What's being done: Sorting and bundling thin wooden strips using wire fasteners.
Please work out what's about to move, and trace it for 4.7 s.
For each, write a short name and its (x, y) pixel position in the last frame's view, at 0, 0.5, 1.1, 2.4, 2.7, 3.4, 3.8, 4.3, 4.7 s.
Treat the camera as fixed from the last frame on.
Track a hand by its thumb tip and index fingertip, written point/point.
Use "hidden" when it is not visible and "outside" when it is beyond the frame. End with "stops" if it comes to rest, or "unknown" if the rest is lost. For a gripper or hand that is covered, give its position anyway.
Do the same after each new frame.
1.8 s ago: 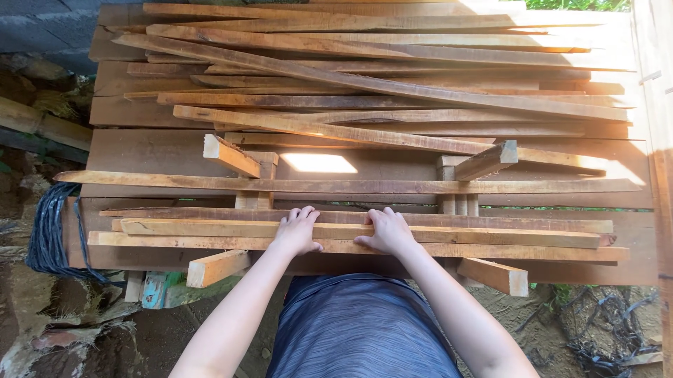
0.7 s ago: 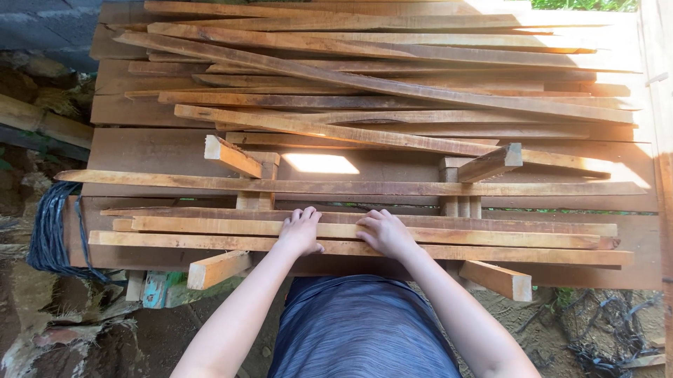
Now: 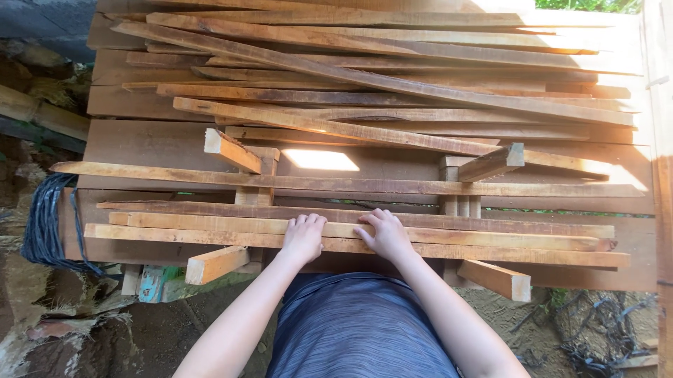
left hand: (320, 248)/(323, 222) (320, 251)/(329, 211) (322, 250)/(328, 210) (323, 249)/(328, 207) (324, 251)/(329, 209) (325, 251)/(329, 208) (323, 248)/(329, 209) (330, 255)/(326, 225) (327, 255)/(327, 223)
right hand: (358, 231)/(361, 221) (358, 244)/(367, 232) (358, 241)/(358, 224) (356, 237)/(359, 224) (352, 235)/(358, 224) (344, 239)/(344, 223) (345, 238)/(346, 222) (368, 239)/(372, 225) (377, 258)/(375, 223)

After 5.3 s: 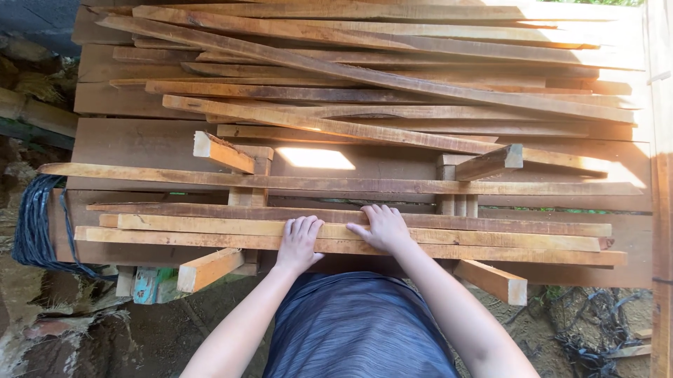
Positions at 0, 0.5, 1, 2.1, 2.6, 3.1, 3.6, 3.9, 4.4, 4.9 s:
long pointed wooden strip: (343, 185) (343, 185) (341, 177) (346, 216) (348, 216) (351, 215) (344, 211) (339, 208) stops
left hand: (318, 253)/(320, 222) (316, 252)/(320, 221) (311, 196)/(302, 172) (313, 231)/(305, 208) (318, 239)/(307, 207) (324, 230)/(309, 207) (327, 230)/(311, 210) (323, 261)/(320, 204) (317, 250)/(323, 204) (316, 249)/(322, 203)
right hand: (350, 225)/(363, 211) (341, 222)/(362, 219) (367, 194)/(375, 169) (378, 222)/(378, 213) (373, 225)/(378, 211) (359, 218)/(379, 221) (353, 222)/(379, 225) (351, 217)/(364, 215) (336, 222)/(359, 222) (342, 221)/(351, 202)

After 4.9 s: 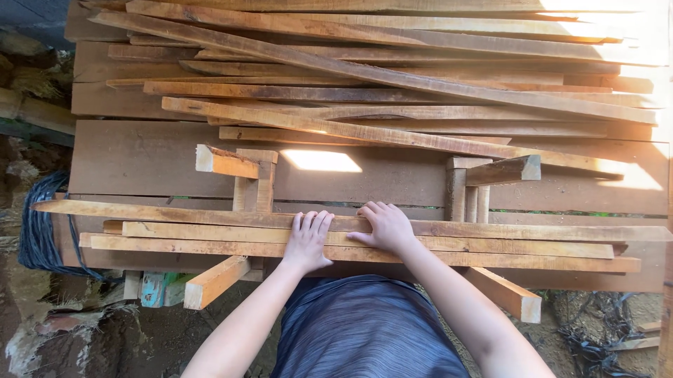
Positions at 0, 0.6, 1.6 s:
left hand: (325, 260)/(331, 215) (337, 245)/(331, 216) (348, 249)/(323, 226)
right hand: (352, 235)/(361, 214) (360, 232)/(367, 218) (342, 231)/(367, 227)

